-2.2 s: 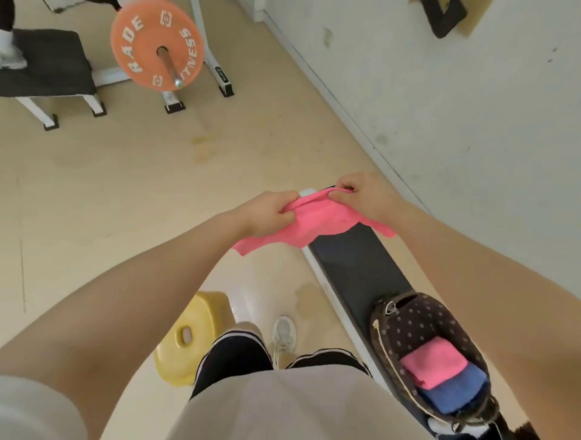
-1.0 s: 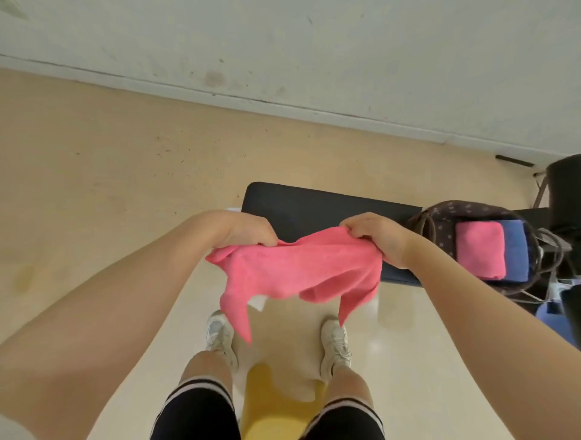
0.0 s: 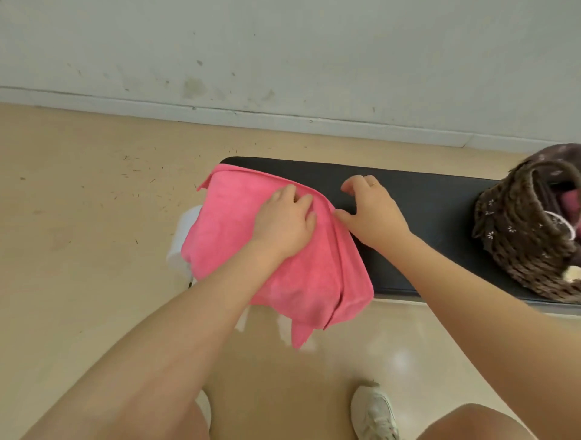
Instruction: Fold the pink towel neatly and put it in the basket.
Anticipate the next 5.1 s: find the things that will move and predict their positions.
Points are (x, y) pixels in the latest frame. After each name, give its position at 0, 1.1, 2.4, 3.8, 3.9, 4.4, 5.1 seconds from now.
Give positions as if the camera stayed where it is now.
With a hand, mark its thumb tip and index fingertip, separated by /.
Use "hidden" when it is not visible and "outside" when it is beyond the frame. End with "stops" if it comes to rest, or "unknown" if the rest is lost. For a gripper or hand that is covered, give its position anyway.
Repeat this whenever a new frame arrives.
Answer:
pink towel: (280, 249) (314, 247) (314, 249) (329, 222) (317, 221) (268, 219) (322, 235)
left hand: (313, 210)/(306, 196) (281, 192)/(277, 160) (324, 200)/(325, 181) (183, 224)/(189, 241) (192, 228)/(180, 249) (147, 194)/(138, 184) (195, 249)/(183, 249)
right hand: (333, 206)/(341, 186) (325, 190)/(316, 171) (371, 225)/(378, 205) (199, 191)/(194, 187) (184, 202)/(181, 205) (165, 193)/(132, 164) (285, 172)/(277, 182)

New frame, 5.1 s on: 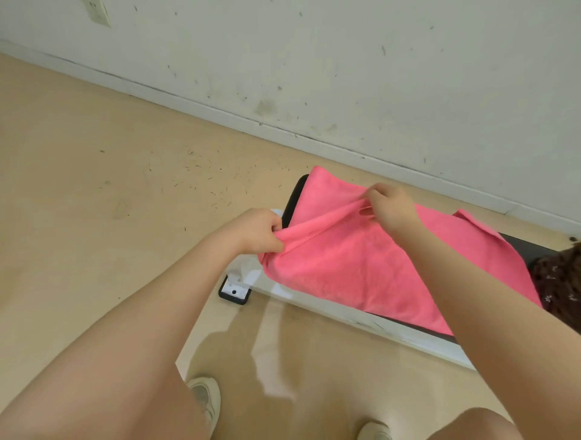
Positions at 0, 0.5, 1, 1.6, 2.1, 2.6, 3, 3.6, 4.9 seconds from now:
pink towel: (395, 259) (409, 276) (426, 276) (386, 263) (354, 267) (367, 271) (362, 269) (362, 267) (356, 269)
left hand: (279, 244)/(272, 242) (359, 255)/(380, 254) (458, 276)/(466, 275) (319, 220)/(321, 219) (326, 225)/(340, 204) (336, 219)/(336, 201) (336, 217)/(322, 206) (322, 221)/(306, 217) (293, 191)/(286, 193)
right hand: (367, 197)/(357, 204) (387, 213)/(377, 172) (493, 251)/(458, 227) (436, 254)/(429, 227) (393, 257)/(381, 219) (437, 229)/(427, 209) (437, 229)/(417, 219) (412, 205)/(405, 207) (412, 210)/(414, 206)

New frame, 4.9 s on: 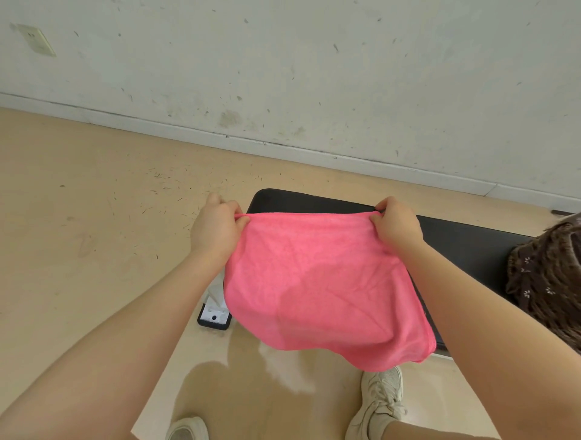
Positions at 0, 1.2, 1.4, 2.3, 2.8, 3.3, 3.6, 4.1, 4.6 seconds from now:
pink towel: (325, 286) (394, 405) (378, 371) (356, 278) (363, 282) (365, 286) (365, 285) (377, 298) (375, 314)
left hand: (244, 211)/(238, 214) (244, 252)/(257, 265) (265, 229)/(279, 245) (288, 189)/(283, 167) (265, 283)/(256, 276) (277, 308)/(282, 314) (279, 312)/(279, 314) (268, 321)/(281, 328) (259, 350)/(277, 330)
right hand: (377, 213)/(380, 208) outside (547, 299)/(544, 289) (448, 214)/(438, 201) (473, 333)/(455, 332) (466, 349)/(466, 355) (447, 346)/(440, 347) (474, 350)/(495, 360) (473, 404)/(469, 385)

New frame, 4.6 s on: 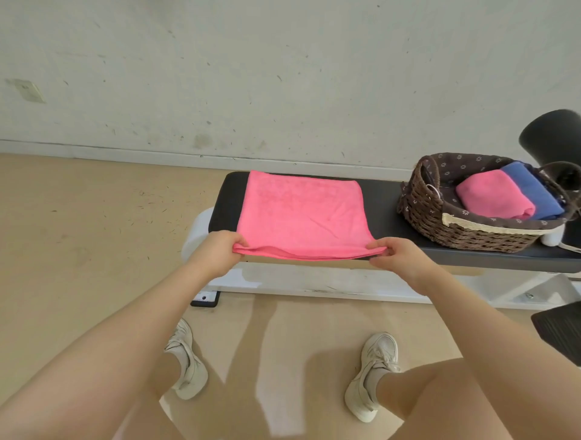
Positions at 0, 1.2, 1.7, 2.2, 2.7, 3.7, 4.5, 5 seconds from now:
pink towel: (304, 218) (302, 213) (302, 208) (303, 211) (301, 210) (286, 212) stops
left hand: (235, 250)/(247, 242) (246, 179)/(245, 190) (281, 193)/(286, 173) (266, 195)/(248, 181) (244, 177)/(237, 188) (226, 206)/(228, 212) (222, 185)/(221, 188) (274, 215)/(253, 188)
right hand: (368, 261)/(365, 251) (354, 183)/(354, 191) (307, 194)/(305, 179) (338, 204)/(346, 188) (347, 197)/(358, 189) (310, 211)/(323, 190) (337, 187)/(345, 178) (320, 200)/(332, 186)

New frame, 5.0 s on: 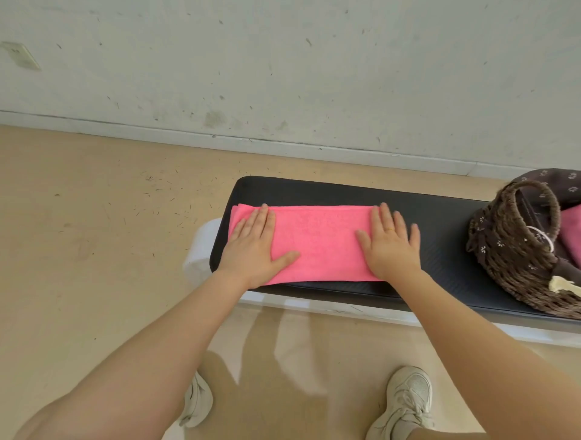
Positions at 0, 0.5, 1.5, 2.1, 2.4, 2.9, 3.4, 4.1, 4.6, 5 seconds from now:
pink towel: (313, 243) (318, 246) (331, 247) (330, 248) (333, 246) (363, 246) (361, 244) (398, 225) outside outside
left hand: (296, 249)/(269, 206) (363, 254)/(353, 212) (336, 246)/(352, 226) (296, 243)/(270, 227) (310, 232)/(300, 223) (381, 235)/(369, 221) (388, 306)/(377, 231) (414, 196)/(386, 188) (557, 147)/(579, 129) outside
right hand: (358, 228)/(376, 205) (373, 244)/(382, 241) (357, 253)/(343, 238) (337, 257)/(344, 223) (337, 256)/(344, 222) (391, 221)/(385, 213) (375, 247)/(384, 254) (409, 277)/(395, 211) outside outside

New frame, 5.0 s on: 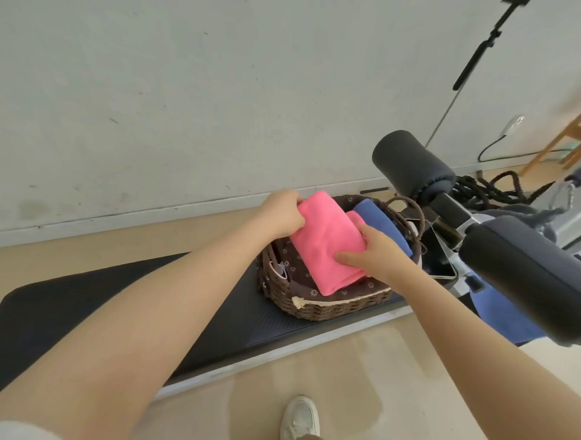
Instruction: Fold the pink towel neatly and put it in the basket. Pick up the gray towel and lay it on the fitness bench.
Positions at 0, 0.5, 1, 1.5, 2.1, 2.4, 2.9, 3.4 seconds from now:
pink towel: (327, 241) (338, 245) stops
blue towel: (504, 313) (504, 313) (504, 313) (504, 313) (504, 313) (504, 313) (504, 313) (540, 317)
left hand: (292, 218)/(302, 216) (324, 263)/(322, 238) (312, 274)/(308, 254) (323, 273)/(329, 253) (436, 408)/(442, 379) (527, 388)/(523, 380) (522, 349)/(524, 347) (528, 352)/(533, 350)
right hand: (331, 253)/(346, 228) (349, 258)/(362, 242) (349, 261)/(333, 229) (374, 265)/(362, 255) (516, 421)/(488, 404) outside (557, 338)/(548, 324) (577, 349)/(573, 335)

